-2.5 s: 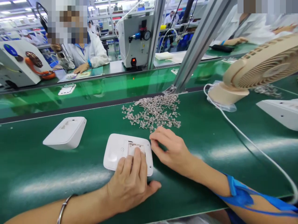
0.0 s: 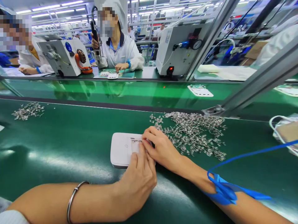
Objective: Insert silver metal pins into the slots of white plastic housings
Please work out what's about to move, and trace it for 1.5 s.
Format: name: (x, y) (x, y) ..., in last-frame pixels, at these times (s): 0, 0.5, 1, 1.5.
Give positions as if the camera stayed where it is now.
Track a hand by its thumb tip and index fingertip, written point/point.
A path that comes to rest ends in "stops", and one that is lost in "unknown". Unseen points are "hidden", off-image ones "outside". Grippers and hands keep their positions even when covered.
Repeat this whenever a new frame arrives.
right hand: (145, 138)/(142, 143) (146, 138)/(144, 143) (153, 145)/(144, 143) (152, 145)/(143, 144)

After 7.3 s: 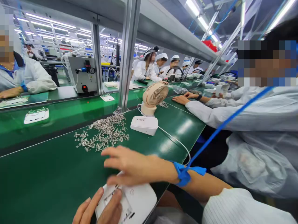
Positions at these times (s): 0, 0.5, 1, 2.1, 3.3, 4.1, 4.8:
white plastic housing: hidden hidden hidden (74, 197) outside outside outside
white plastic housing: (144, 125) (144, 125) (144, 125) (144, 125) (144, 125) (144, 156) (87, 200)
right hand: (110, 176)/(111, 167) (128, 127)/(124, 129) (125, 129)/(121, 130) (97, 172)/(93, 179) (105, 147)/(105, 143) (154, 167)/(146, 157) (125, 130)/(124, 132)

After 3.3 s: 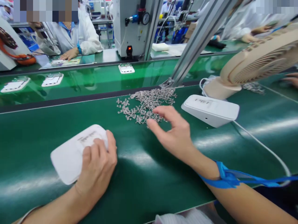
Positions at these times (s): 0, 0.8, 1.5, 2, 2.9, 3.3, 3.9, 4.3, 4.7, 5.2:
white plastic housing: (80, 153) (65, 147) stops
white plastic housing: (211, 111) (208, 148) (129, 161) (123, 157) (122, 157) (122, 156) (122, 156) (118, 159) (25, 145) outside
left hand: (115, 151)/(115, 136) (140, 175)/(142, 156) (148, 198)/(153, 177) (145, 189)/(146, 162) (144, 189)/(143, 160) (143, 185)/(137, 157) (141, 183)/(137, 156) (131, 175)/(131, 154) (66, 130)/(65, 118) (38, 126)/(30, 113)
right hand: (151, 119)/(151, 115) (217, 166)/(206, 149) (171, 107)/(168, 108) (143, 139)/(137, 144) (140, 141)/(137, 148) (142, 143)/(137, 146) (142, 145)/(138, 149) (137, 141)/(136, 140) (129, 153)/(127, 149) (127, 176)/(118, 173)

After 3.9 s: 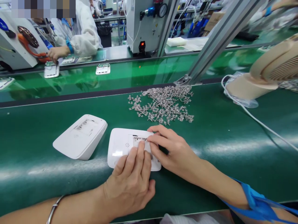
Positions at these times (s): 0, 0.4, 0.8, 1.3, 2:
white plastic housing: (134, 149) (131, 152) (48, 132) (5, 142) (21, 147)
left hand: (152, 178)/(148, 152) (142, 169)/(143, 149) (80, 122)/(79, 110) (56, 117)/(50, 105) (113, 101)/(106, 90)
right hand: (155, 141)/(150, 145) (149, 137)/(148, 136) (141, 147)/(138, 143) (138, 169)/(129, 167) (137, 193)/(132, 195)

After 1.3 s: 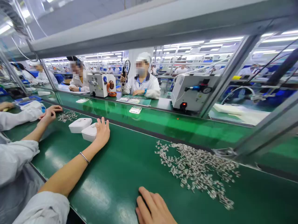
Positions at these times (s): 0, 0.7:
white plastic housing: (92, 132) (98, 138)
left hand: (107, 128)/(108, 120) (146, 136)/(144, 126)
right hand: (145, 205)/(138, 198) outside

